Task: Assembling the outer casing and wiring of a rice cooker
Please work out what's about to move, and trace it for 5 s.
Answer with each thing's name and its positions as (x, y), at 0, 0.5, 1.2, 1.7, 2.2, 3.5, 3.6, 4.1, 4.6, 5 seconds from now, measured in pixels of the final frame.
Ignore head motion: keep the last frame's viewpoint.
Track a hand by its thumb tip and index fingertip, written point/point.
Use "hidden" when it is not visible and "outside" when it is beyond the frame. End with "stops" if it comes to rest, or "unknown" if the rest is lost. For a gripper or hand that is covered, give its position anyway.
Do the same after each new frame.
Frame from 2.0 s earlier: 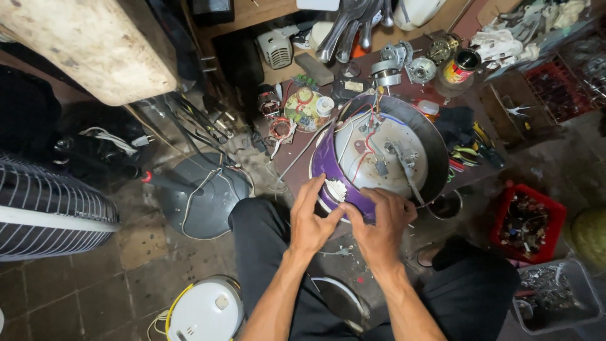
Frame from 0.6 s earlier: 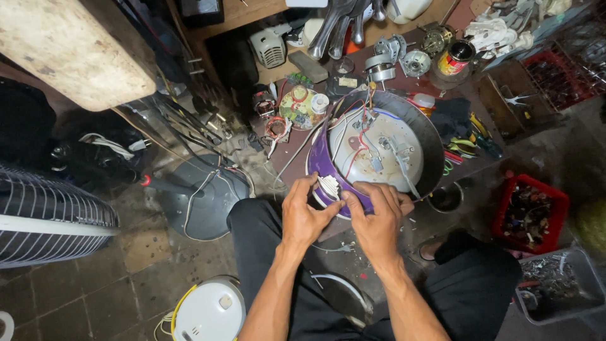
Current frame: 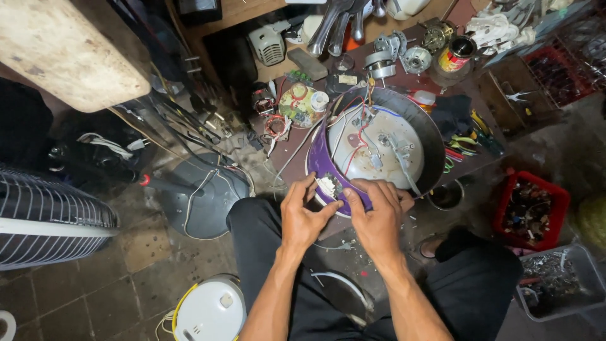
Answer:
purple rice cooker body: (375, 150) (377, 148) (381, 146) (382, 145) (379, 144) (379, 142) (380, 142) (380, 143) (380, 143) (386, 140)

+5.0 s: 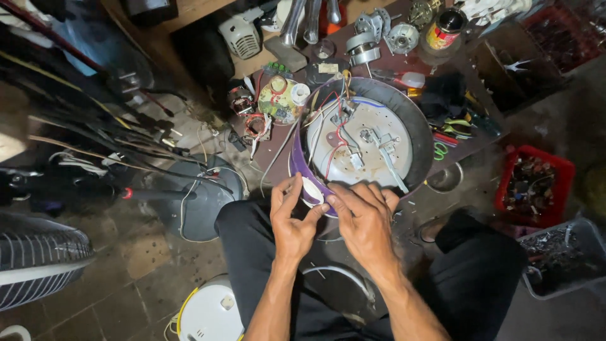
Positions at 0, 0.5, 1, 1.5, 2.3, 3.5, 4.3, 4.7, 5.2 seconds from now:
purple rice cooker body: (362, 143) (361, 139) (354, 139) (360, 133) (356, 124) (366, 125) (379, 120) stops
white oval control panel: (312, 192) (307, 188) (307, 186) (311, 186) (310, 181) (353, 161) (367, 154) stops
left hand: (326, 205)/(297, 175) (320, 201)/(293, 171) (321, 202)/(297, 171) (321, 196)/(303, 170) (318, 190)/(305, 165) (348, 195)/(365, 119) (350, 195)/(370, 124) (356, 187)/(363, 133) (351, 184)/(362, 128)
right hand: (329, 197)/(327, 188) (327, 192)/(326, 182) (325, 194)/(323, 186) (330, 189)/(326, 185) (325, 185)/(327, 176) (362, 149)/(381, 146) (357, 175)/(384, 105) (367, 177)/(383, 108) (364, 179)/(387, 105)

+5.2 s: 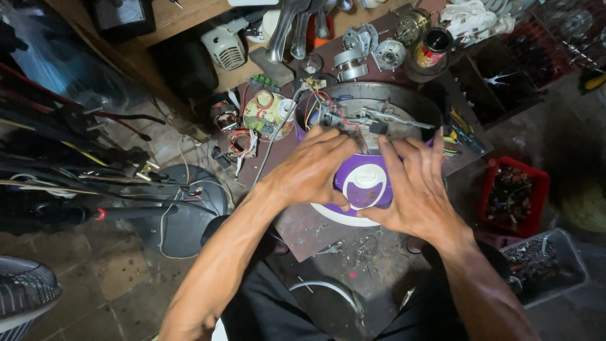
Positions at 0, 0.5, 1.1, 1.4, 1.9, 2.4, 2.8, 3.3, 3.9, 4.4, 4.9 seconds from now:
purple rice cooker body: (369, 151) (370, 150) (374, 159) (368, 169) (352, 196) (347, 182) (349, 176) (354, 176) (351, 174) (345, 174) (347, 178)
white oval control panel: (365, 187) (371, 188) (378, 205) (380, 208) (381, 188) (390, 159) (395, 148) (401, 151) (398, 151) (389, 152) (389, 159)
left hand: (343, 216)/(354, 159) (349, 214)/(362, 159) (358, 225)/(362, 187) (364, 236)/(364, 193) (373, 226)/(360, 171) (382, 179)/(371, 141) (386, 164)/(371, 128) (394, 166)/(379, 134) (390, 159)/(378, 132) (377, 159)/(368, 131) (379, 159)/(380, 132)
right hand: (356, 211)/(381, 139) (365, 207)/(388, 142) (367, 220)/(430, 187) (378, 224)/(430, 192) (393, 218)/(422, 196) (390, 195)/(416, 161) (397, 180)/(412, 154) (399, 182)/(418, 153) (415, 156)/(414, 138) (383, 177)/(407, 146) (373, 182)/(405, 158)

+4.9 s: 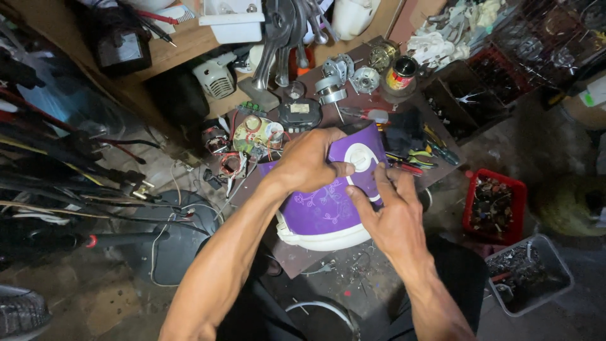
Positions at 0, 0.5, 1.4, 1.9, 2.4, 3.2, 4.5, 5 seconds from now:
purple rice cooker body: (327, 189) (330, 182) (330, 187) (311, 200) (300, 201) (301, 198) (306, 196) (305, 192)
white oval control panel: (363, 170) (358, 156) (329, 177) (279, 217) (266, 233) (267, 235) (270, 226) (272, 226)
left hand: (352, 170)/(353, 147) (348, 154)/(347, 136) (331, 185)/(328, 151) (276, 224)/(267, 192) (261, 208)/(252, 210) (261, 208)/(250, 212) (290, 260)/(262, 190) (284, 248)/(265, 185)
right hand: (351, 192)/(378, 169) (367, 184)/(374, 153) (343, 203)/(366, 159) (298, 242)/(354, 180) (284, 254)/(343, 199) (285, 252)/(340, 201) (288, 245)/(340, 198) (281, 254)/(340, 197)

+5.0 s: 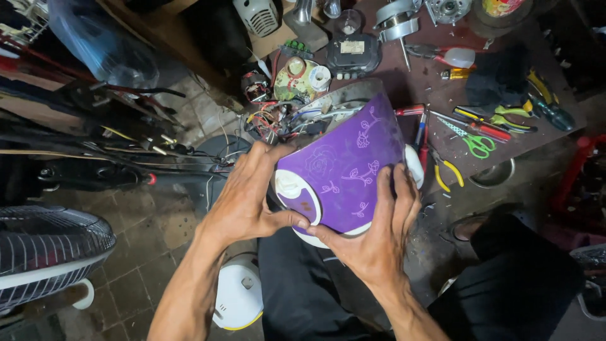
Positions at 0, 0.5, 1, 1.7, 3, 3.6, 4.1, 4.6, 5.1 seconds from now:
purple rice cooker body: (341, 161) (339, 156) (338, 162) (335, 167) (316, 170) (328, 170) (331, 167) (344, 151) (358, 143)
white oval control panel: (297, 197) (293, 191) (289, 194) (283, 200) (245, 195) (266, 192) (272, 184) (291, 161) (310, 137)
left hand: (308, 226)/(294, 148) (310, 218)/(291, 144) (310, 223)/(266, 180) (306, 225)/(277, 165) (257, 211)/(246, 163) (277, 222)/(271, 140) (286, 217)/(260, 129) (304, 197)/(282, 107) (320, 181)/(306, 74)
right hand: (308, 228)/(385, 171) (306, 216)/(380, 170) (418, 187)/(441, 155) (404, 181)/(410, 159) (368, 205)/(393, 181) (392, 193)/(406, 173) (397, 183)/(407, 163) (437, 154)/(425, 138) (431, 165)/(433, 155)

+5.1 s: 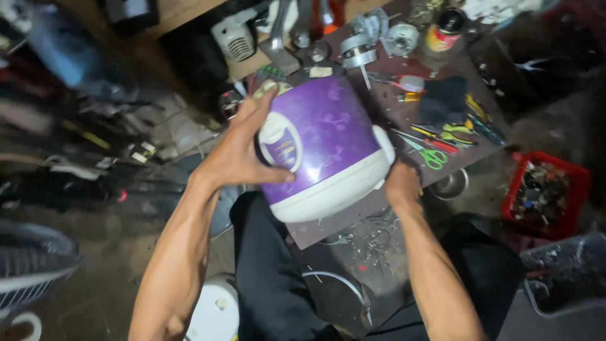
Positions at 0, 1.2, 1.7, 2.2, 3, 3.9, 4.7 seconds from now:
purple rice cooker body: (322, 148) (320, 142) (323, 142) (321, 141) (328, 147) (324, 148) (313, 130)
white oval control panel: (279, 143) (303, 122) (302, 125) (299, 127) (301, 135) (283, 141) (292, 112)
red-handled screwdriver: hidden hidden hidden (360, 256) (345, 266) hidden (407, 114)
left hand: (289, 184)/(275, 88) (315, 167)/(298, 76) (317, 168)/(296, 82) (318, 168)/(295, 79) (320, 174)/(299, 85) (298, 181)/(279, 92) (298, 147)/(299, 69)
right hand: (392, 177)/(393, 167) (334, 182)/(325, 161) (329, 187)/(321, 158) (324, 189)/(313, 163) (320, 195)/(319, 170) (296, 211)/(303, 178) (344, 135)/(333, 134)

